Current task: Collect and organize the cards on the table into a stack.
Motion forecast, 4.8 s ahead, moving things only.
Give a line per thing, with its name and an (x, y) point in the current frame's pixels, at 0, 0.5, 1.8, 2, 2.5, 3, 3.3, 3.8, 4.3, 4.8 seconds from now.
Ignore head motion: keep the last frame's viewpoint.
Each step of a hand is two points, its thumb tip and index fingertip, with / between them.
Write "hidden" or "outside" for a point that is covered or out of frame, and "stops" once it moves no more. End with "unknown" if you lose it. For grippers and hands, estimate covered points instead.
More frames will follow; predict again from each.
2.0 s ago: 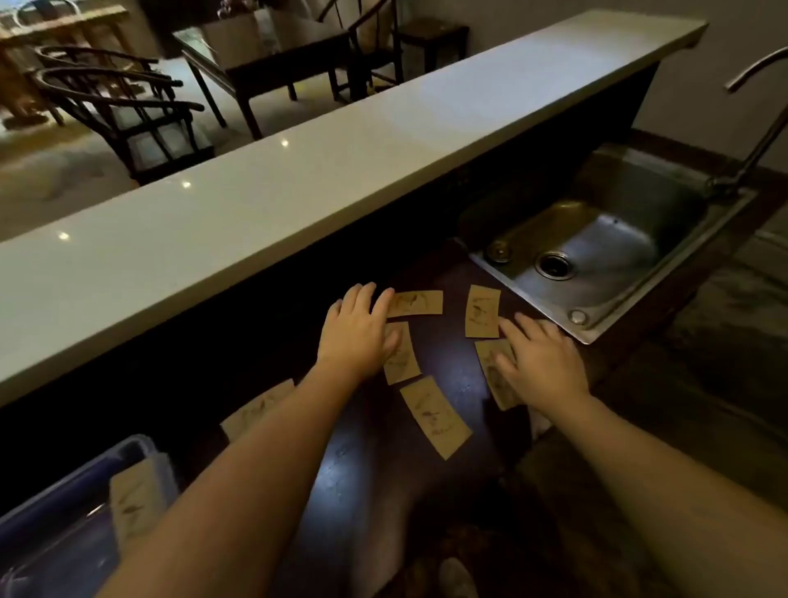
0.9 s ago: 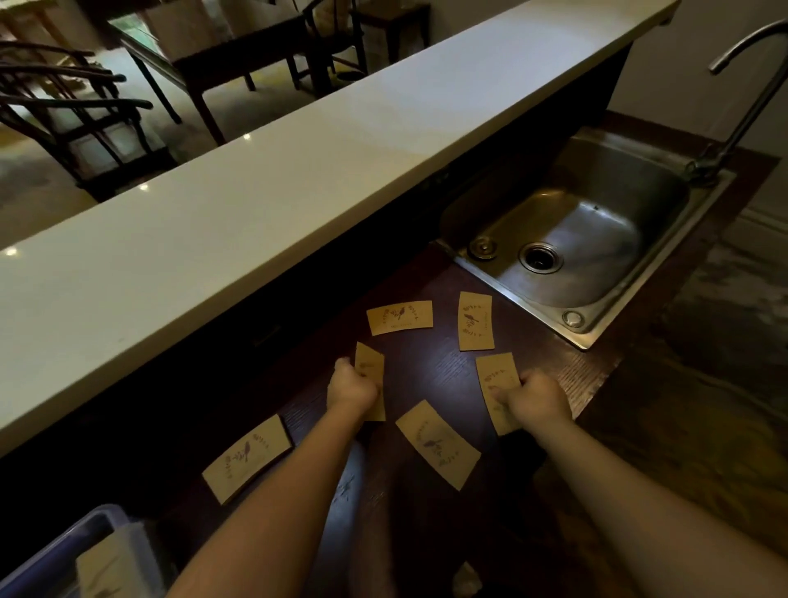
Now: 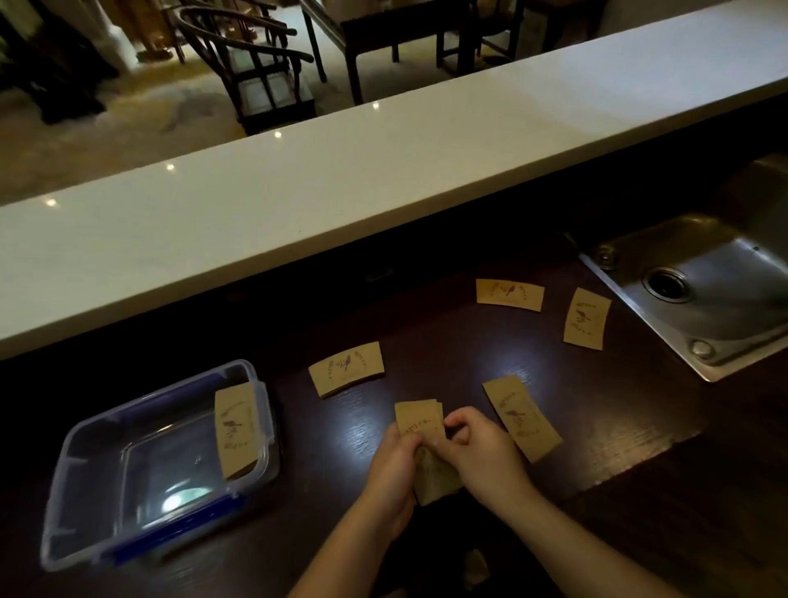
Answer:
brown printed card: (427, 449) (412, 437) hidden hidden hidden hidden hidden hidden hidden hidden
brown printed card: (522, 417) (516, 410) (431, 417) (425, 409) (423, 402) hidden hidden hidden hidden hidden
brown printed card: (587, 318) (587, 318) (587, 317) (587, 313) (522, 339) (431, 417) (415, 423) (386, 428) (405, 438) hidden
brown printed card: (510, 293) (510, 293) (510, 293) (510, 293) (510, 293) (510, 293) (509, 292) (512, 293) (434, 398) (401, 440)
left hand: (423, 438)/(431, 423) (403, 422)/(410, 414) (425, 392)/(432, 393) (419, 386)/(428, 384) (407, 373)/(416, 375) (429, 391)/(429, 389) (411, 393)/(414, 390) (379, 401)/(383, 397) (401, 404)/(421, 406) (390, 429)/(399, 416)
right hand: (423, 437)/(442, 431) (518, 422)/(546, 416) (587, 307)/(607, 329) (565, 322)/(598, 332) (536, 342)/(530, 339) (441, 398)/(453, 409) (522, 295)/(541, 307) (527, 296)/(543, 296) (435, 364)/(417, 348) (382, 410)/(368, 387)

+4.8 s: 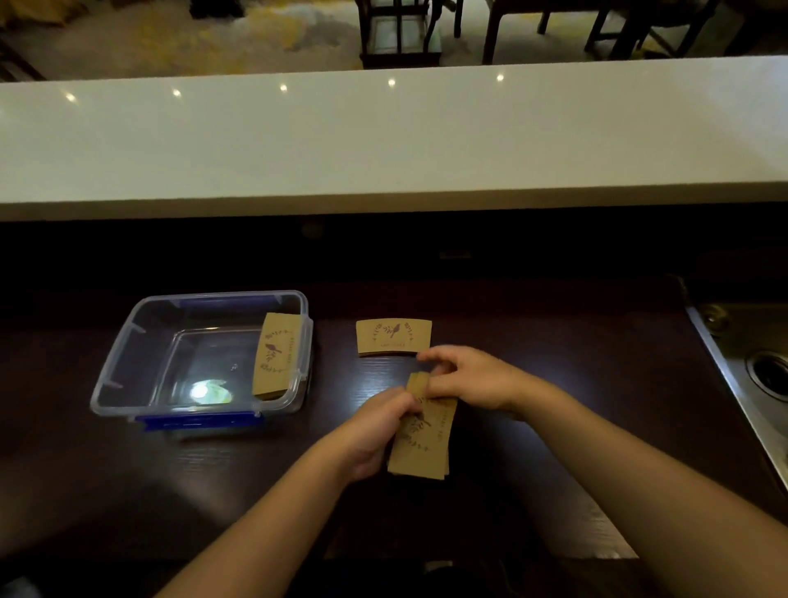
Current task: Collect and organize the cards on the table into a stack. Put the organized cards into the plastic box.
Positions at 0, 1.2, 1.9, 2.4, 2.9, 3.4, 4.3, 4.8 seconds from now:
brown printed card: (425, 427) (391, 336) (398, 353) (396, 381) (398, 383) (405, 375) (323, 344) (253, 355)
left hand: (419, 412)/(431, 402) (382, 332)/(358, 324) (385, 364)/(362, 327) (385, 397)/(360, 351) (383, 397)/(358, 347) (396, 387)/(397, 345) (296, 364)/(278, 341) (242, 354)/(257, 327)
right hand: (418, 391)/(410, 362) (401, 335)/(440, 314) (413, 366)/(431, 331) (423, 400)/(432, 356) (422, 398)/(430, 354) (403, 402)/(420, 371) (341, 350)/(345, 321) (258, 334)/(246, 313)

